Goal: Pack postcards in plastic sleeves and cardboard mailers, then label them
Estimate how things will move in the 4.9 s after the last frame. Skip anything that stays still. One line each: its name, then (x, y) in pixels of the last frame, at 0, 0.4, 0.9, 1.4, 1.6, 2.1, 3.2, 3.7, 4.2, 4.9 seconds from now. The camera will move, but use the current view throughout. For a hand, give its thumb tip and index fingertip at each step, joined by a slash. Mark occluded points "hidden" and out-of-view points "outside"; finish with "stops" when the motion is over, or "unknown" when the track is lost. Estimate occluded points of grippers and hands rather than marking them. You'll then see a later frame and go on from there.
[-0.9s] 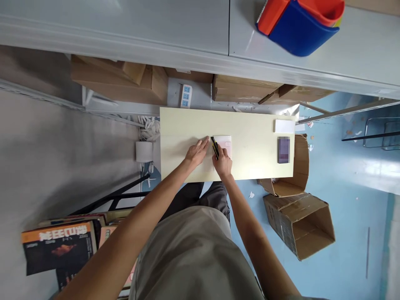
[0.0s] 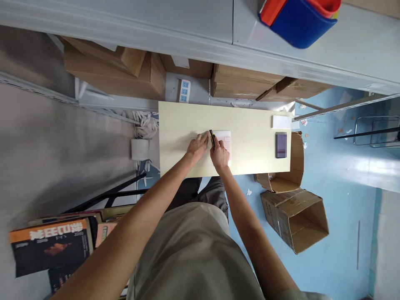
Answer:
pink postcard in translucent sleeve: (223, 145) (223, 145) (223, 145) (223, 145) (223, 145) (223, 145) (223, 145) (221, 148) (225, 148) (254, 136)
yellow and black utility knife: (213, 140) (212, 144) (213, 157) (221, 169) (225, 174) (333, 116) (352, 47) stops
left hand: (205, 147)/(211, 136) (205, 148)/(211, 137) (204, 149)/(211, 136) (204, 148)/(211, 136) (204, 152)/(210, 139) (276, 125)/(280, 125) (217, 151)/(217, 146) (214, 155)/(212, 151) unknown
right hand: (214, 147)/(214, 137) (215, 152)/(212, 141) (217, 164)/(214, 155) (220, 181)/(215, 180) (230, 181)/(225, 178) (327, 128)/(329, 110) (263, 131)/(256, 129) (232, 149)/(229, 146) (227, 151)/(226, 150) (268, 142)/(254, 131)

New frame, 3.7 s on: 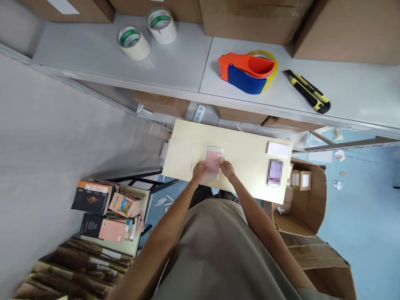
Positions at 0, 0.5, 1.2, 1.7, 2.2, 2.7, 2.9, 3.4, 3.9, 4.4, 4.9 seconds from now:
pink postcard in translucent sleeve: (213, 163) (212, 163) (202, 155) (213, 149) (210, 155) (210, 155) (212, 154) (203, 154) (188, 153) (181, 146) (181, 139)
right hand: (221, 165)/(222, 162) (213, 166)/(214, 165) (203, 162)/(207, 152) (204, 156)/(207, 160) (220, 153)/(216, 156) (220, 151)/(215, 156) (216, 151)/(217, 161) (204, 158)/(204, 154) (190, 158)/(194, 155) (177, 147)/(183, 149) (175, 148)/(182, 148)

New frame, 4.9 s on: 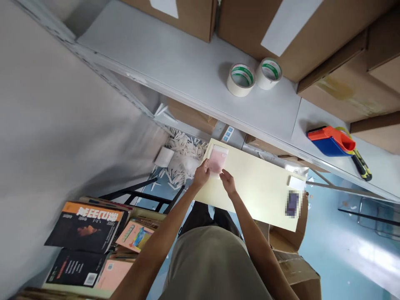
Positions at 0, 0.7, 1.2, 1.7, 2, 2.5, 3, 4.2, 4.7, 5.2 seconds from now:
small cardboard box with white labels: hidden outside outside outside outside outside outside (267, 212) (264, 196) (268, 196)
left hand: (210, 168)/(210, 159) (184, 266)/(185, 256) outside outside outside unknown
right hand: (219, 173)/(220, 170) (208, 248)/(204, 235) outside outside outside outside outside (294, 227)/(290, 221) (284, 210)/(279, 198) (295, 201)/(282, 192)

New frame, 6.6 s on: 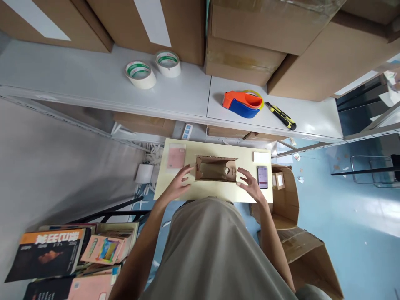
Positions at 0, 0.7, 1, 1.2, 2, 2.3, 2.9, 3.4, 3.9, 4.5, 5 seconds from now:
orange and blue tape dispenser: (242, 103) (242, 103) (242, 103) (242, 103) (242, 103) (242, 103) (240, 103) (236, 112) (216, 157) (199, 180) (195, 186)
left hand: (194, 183)/(194, 168) (198, 170)/(197, 156) (199, 171)/(201, 164) (201, 171)/(202, 164) (202, 170)/(201, 169) (200, 170)/(200, 168) (228, 121)/(233, 114) (224, 140)/(226, 136) (208, 178)/(207, 174) (169, 169)/(182, 168) (176, 175)/(182, 176)
right hand: (236, 181)/(236, 171) (232, 170)/(237, 157) (232, 173)/(232, 167) (234, 172)/(233, 166) (235, 173)/(235, 170) (235, 174)/(234, 170) (241, 113)/(246, 100) (233, 123)/(241, 113) (207, 173)/(215, 165) (193, 194)/(203, 185) (189, 196)/(202, 192)

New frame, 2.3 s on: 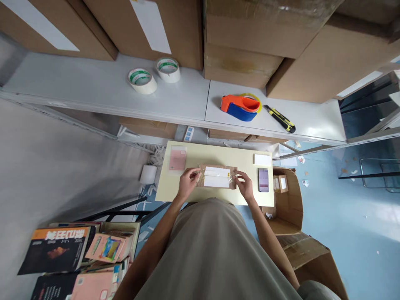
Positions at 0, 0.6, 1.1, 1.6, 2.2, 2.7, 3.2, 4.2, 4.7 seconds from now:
small cardboard box with white labels: (217, 177) (218, 169) (218, 169) (218, 169) (218, 169) (223, 169) (225, 170) (230, 168) (229, 168)
orange and blue tape dispenser: (241, 107) (239, 106) (234, 115) (213, 160) (197, 182) (193, 189) (205, 192) (203, 175) (203, 179)
left hand: (199, 173)/(200, 171) (224, 125)/(229, 117) (221, 143)/(223, 140) (205, 181)/(204, 177) (166, 172)/(180, 171) (173, 177)/(180, 178) (181, 178)/(187, 181) (199, 170)/(202, 172) (197, 177)/(196, 166)
right hand: (234, 177)/(234, 173) (240, 117)/(244, 104) (231, 126)/(239, 116) (204, 176)/(212, 168) (190, 196)/(200, 188) (185, 199)/(199, 195) (194, 199)/(212, 197) (187, 180)/(210, 182) (188, 185)/(211, 186)

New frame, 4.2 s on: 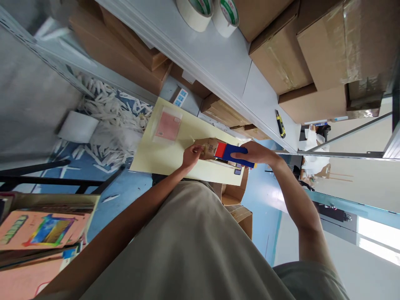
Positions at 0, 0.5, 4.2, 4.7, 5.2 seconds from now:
right hand: (228, 156)/(240, 162) (230, 160)/(242, 165) (227, 158)/(242, 162) (225, 155)/(243, 159) (235, 157)/(248, 162)

